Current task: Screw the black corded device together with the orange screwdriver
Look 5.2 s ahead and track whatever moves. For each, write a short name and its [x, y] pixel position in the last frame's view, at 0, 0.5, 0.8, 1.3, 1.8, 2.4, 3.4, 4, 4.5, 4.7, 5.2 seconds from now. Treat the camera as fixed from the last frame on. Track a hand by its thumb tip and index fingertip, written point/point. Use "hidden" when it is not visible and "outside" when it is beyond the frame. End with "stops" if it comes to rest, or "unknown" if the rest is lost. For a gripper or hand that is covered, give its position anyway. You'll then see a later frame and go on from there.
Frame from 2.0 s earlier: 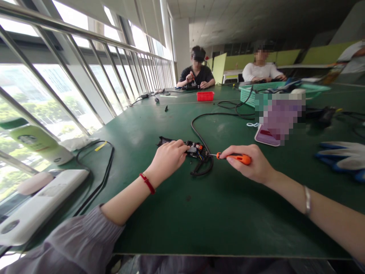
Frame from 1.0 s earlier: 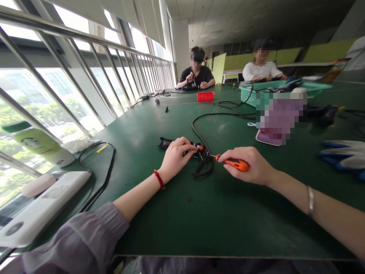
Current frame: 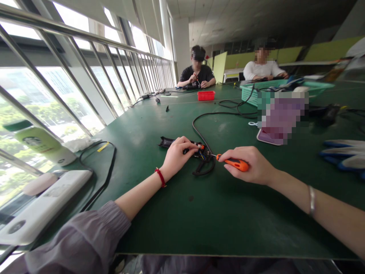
orange and black screwdriver: [229, 161] [229, 162] [239, 144] [228, 153] [227, 154] [227, 151] [225, 153] [224, 152] [225, 153] [225, 152] [223, 150]
left hand: [197, 149]/[198, 149] [197, 150]/[197, 150] [196, 153]/[198, 152] [194, 152]/[195, 144] [194, 153]/[196, 144] [194, 152]/[196, 146] [196, 159]/[193, 159] [191, 159]/[194, 155] [192, 162]/[195, 154] [192, 162]/[195, 153] [191, 164]/[195, 151]
right hand: [225, 167]/[221, 164] [224, 167]/[220, 162] [240, 147]/[241, 141] [231, 158]/[231, 152] [230, 159]/[230, 153] [232, 156]/[228, 150] [232, 156]/[242, 161] [233, 155]/[239, 157] [231, 154]/[244, 163] [232, 154]/[245, 163] [232, 154]/[236, 153]

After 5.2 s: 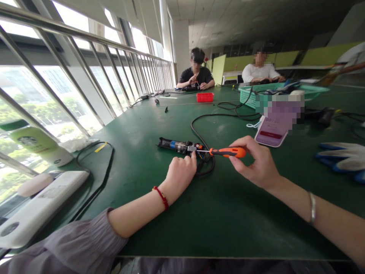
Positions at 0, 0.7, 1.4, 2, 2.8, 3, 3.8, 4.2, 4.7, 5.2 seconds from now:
orange and black screwdriver: [221, 151] [218, 130] [220, 129] [221, 130] [213, 134] [213, 124] [212, 124] [210, 124] [213, 126] [207, 125]
left hand: [189, 166]/[194, 153] [199, 159]/[198, 156] [191, 151]/[190, 140] [192, 156]/[190, 141] [192, 155]/[190, 140] [191, 155]/[190, 141] [192, 155]/[191, 141] [191, 155]/[190, 141] [192, 155]/[191, 141] [200, 155]/[198, 140]
right hand: [230, 156]/[233, 155] [216, 122]/[236, 132] [226, 129]/[236, 127] [226, 131]/[234, 130] [215, 132]/[221, 135] [215, 122]/[214, 125] [214, 119]/[212, 124] [210, 119]/[212, 124] [217, 129]/[209, 132] [203, 125]/[208, 126]

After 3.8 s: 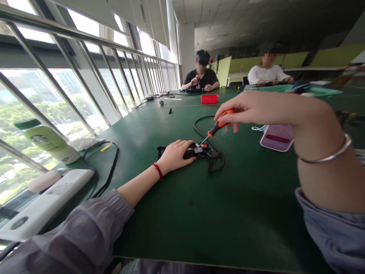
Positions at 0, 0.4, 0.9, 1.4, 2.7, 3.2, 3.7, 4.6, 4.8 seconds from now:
black corded device: [183, 151] [183, 151] [184, 151] [191, 150] stops
left hand: [195, 158]/[194, 143] [194, 157]/[193, 143] [195, 157]/[194, 143] [203, 157]/[201, 142] stops
right hand: [219, 122]/[217, 127] [215, 122]/[217, 127] [222, 133]/[213, 135] [207, 128]/[212, 129] [205, 113]/[224, 125] [209, 113]/[216, 116] [213, 118]/[224, 123] [213, 122]/[214, 121] [212, 117]/[232, 128]

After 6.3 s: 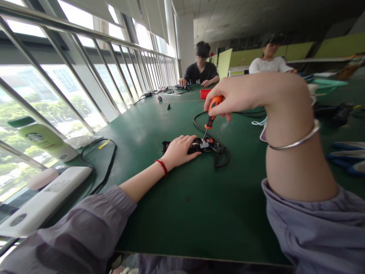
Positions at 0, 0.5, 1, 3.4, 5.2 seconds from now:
right hand: [207, 115]/[212, 118] [208, 116]/[204, 114] [207, 115]/[202, 114] [205, 120]/[200, 115] unknown

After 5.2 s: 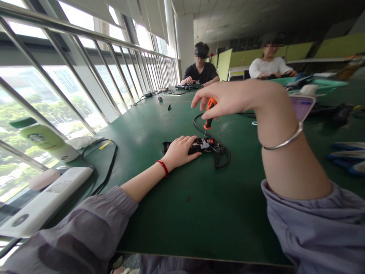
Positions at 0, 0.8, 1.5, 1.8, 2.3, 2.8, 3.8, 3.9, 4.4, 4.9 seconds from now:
orange and black screwdriver: hidden [208, 122] [243, 118] [234, 118] [223, 121] stops
black corded device: [189, 146] [189, 145] [142, 138] [129, 136] [132, 136] [165, 136] [192, 140] stops
left hand: [201, 153]/[197, 139] [196, 149]/[197, 137] [149, 139]/[145, 136] [139, 134]/[133, 131] [139, 136]/[136, 129] [171, 139]/[172, 131] [168, 135]/[168, 128] [153, 136]/[158, 130] [155, 141]/[161, 140] [170, 147]/[173, 148]

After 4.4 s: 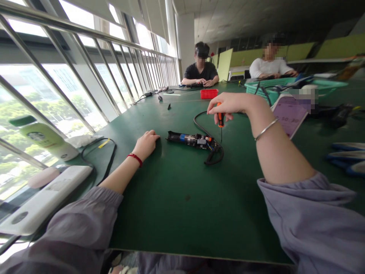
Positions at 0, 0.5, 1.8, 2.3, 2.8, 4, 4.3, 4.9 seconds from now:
orange and black screwdriver: [221, 122] [221, 122] [213, 119] [203, 120] [204, 119] [201, 127] [202, 124] [190, 128]
left hand: [154, 140]/[161, 139] [169, 147]/[172, 148] [182, 146]/[185, 142] [181, 145]/[186, 142] [182, 145]/[187, 143] stops
right hand: [208, 116]/[207, 117] [207, 116]/[207, 117] [203, 114]/[199, 116] [195, 111]/[194, 115] [196, 112]/[193, 116] [200, 133]/[186, 133] [196, 129]/[187, 128] [187, 133]/[181, 135]

